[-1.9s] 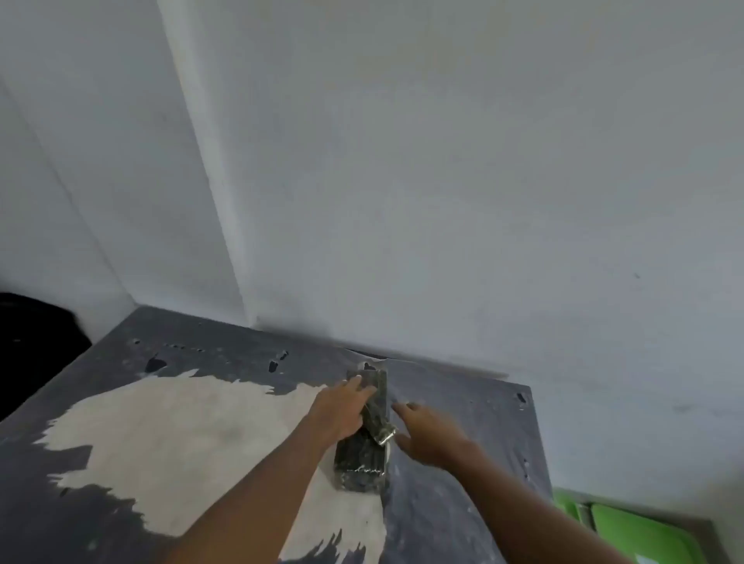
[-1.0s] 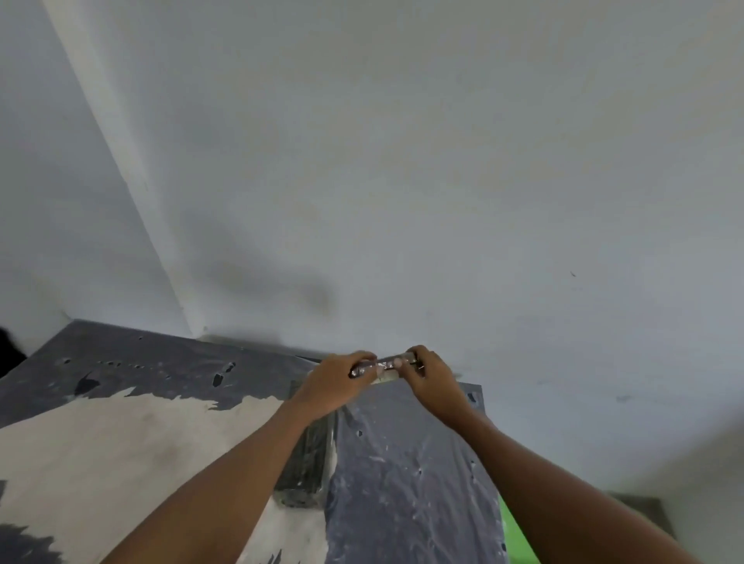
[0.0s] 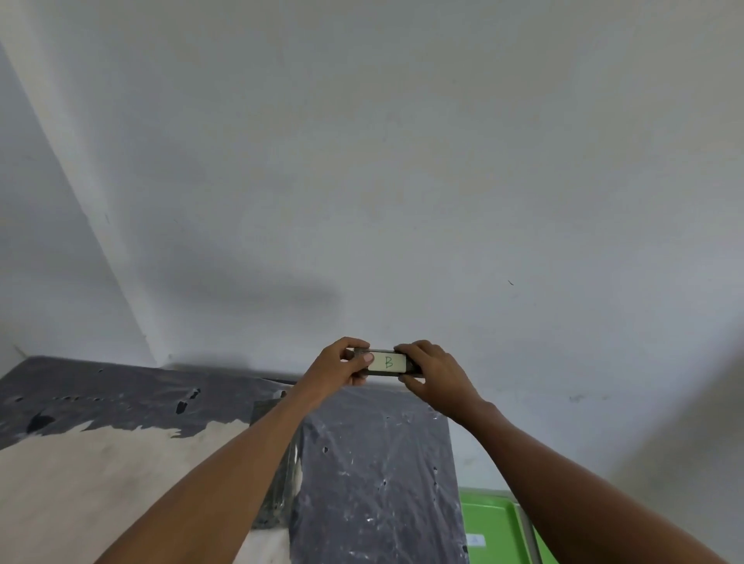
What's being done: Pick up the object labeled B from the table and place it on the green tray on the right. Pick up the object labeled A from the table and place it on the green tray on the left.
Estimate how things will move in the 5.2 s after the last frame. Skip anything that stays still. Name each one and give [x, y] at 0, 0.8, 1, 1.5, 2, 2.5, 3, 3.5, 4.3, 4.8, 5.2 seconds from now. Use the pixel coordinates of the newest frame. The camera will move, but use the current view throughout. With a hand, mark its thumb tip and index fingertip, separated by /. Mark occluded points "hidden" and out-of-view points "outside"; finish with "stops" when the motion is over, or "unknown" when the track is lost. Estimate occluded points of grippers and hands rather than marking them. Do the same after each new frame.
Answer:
small black block labeled B: [387, 363] [494, 466] [547, 519] outside outside outside outside [586, 553] [563, 526] stops
left hand: [370, 358]/[369, 349] [474, 485]/[474, 449] [527, 543]/[520, 501] outside outside outside/[656, 552] outside/[580, 561] [566, 561]/[560, 541] [546, 550]/[544, 535] [556, 550]/[555, 530] [572, 537]/[573, 516]
right hand: [402, 379]/[397, 351] [513, 481]/[501, 448] [572, 534]/[555, 498] outside outside outside outside [595, 559]/[589, 544] [578, 534]/[567, 516] [590, 545]/[580, 526] [616, 545]/[610, 523]

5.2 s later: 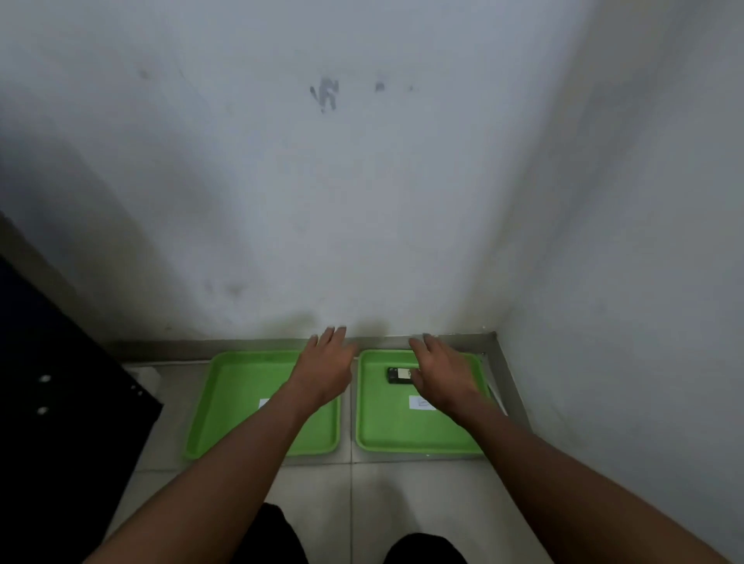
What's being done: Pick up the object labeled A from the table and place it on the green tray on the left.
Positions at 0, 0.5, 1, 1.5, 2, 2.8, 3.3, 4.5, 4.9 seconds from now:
left hand: [339, 363]/[354, 334] outside unknown
right hand: [415, 368]/[415, 337] outside unknown

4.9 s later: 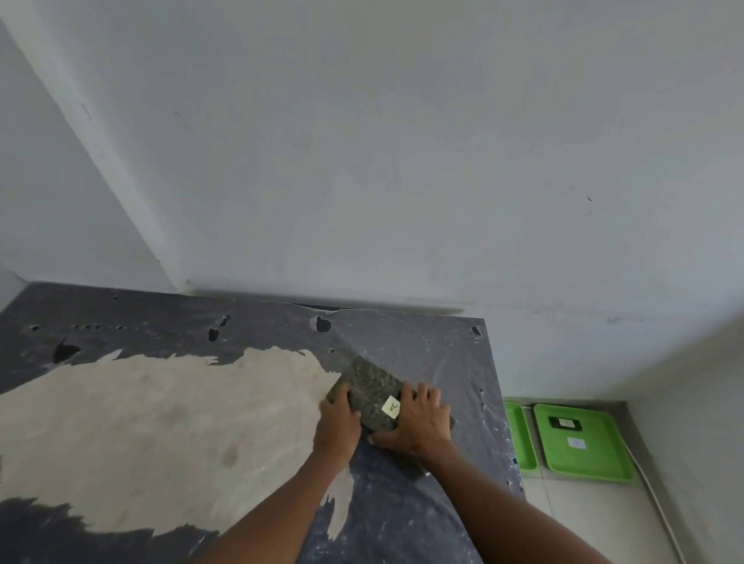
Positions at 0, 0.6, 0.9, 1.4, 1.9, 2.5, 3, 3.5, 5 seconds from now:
large black wrapped box labeled A: [387, 408] [392, 397] [390, 399] [361, 398] [362, 403] [366, 386] [397, 264] [449, 260] [581, 388]
left hand: [359, 409]/[350, 388] [433, 451]/[381, 391] [401, 472]/[386, 387] [324, 424]/[366, 389] [344, 429]/[346, 364] [344, 422]/[346, 353] [369, 300]/[372, 224] [417, 309]/[422, 228] [606, 420]/[605, 356]
right hand: [369, 436]/[406, 387] [425, 400]/[420, 401] [419, 390]/[422, 372] [392, 433]/[387, 361] [377, 434]/[378, 365] [381, 423]/[385, 348] [413, 313]/[435, 224] [484, 317]/[528, 224] [671, 410]/[678, 367]

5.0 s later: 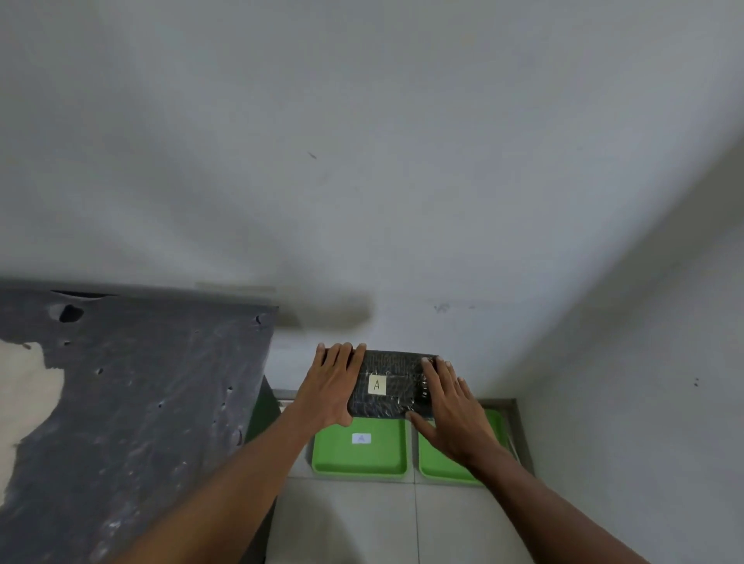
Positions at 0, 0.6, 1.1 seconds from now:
large black wrapped box labeled A: [382, 385] [375, 446] [371, 428]
left hand: [352, 422]/[360, 346] [355, 467]/[359, 419] [354, 446]/[356, 406]
right hand: [407, 409]/[430, 358] [400, 459]/[412, 429] [388, 450]/[398, 426]

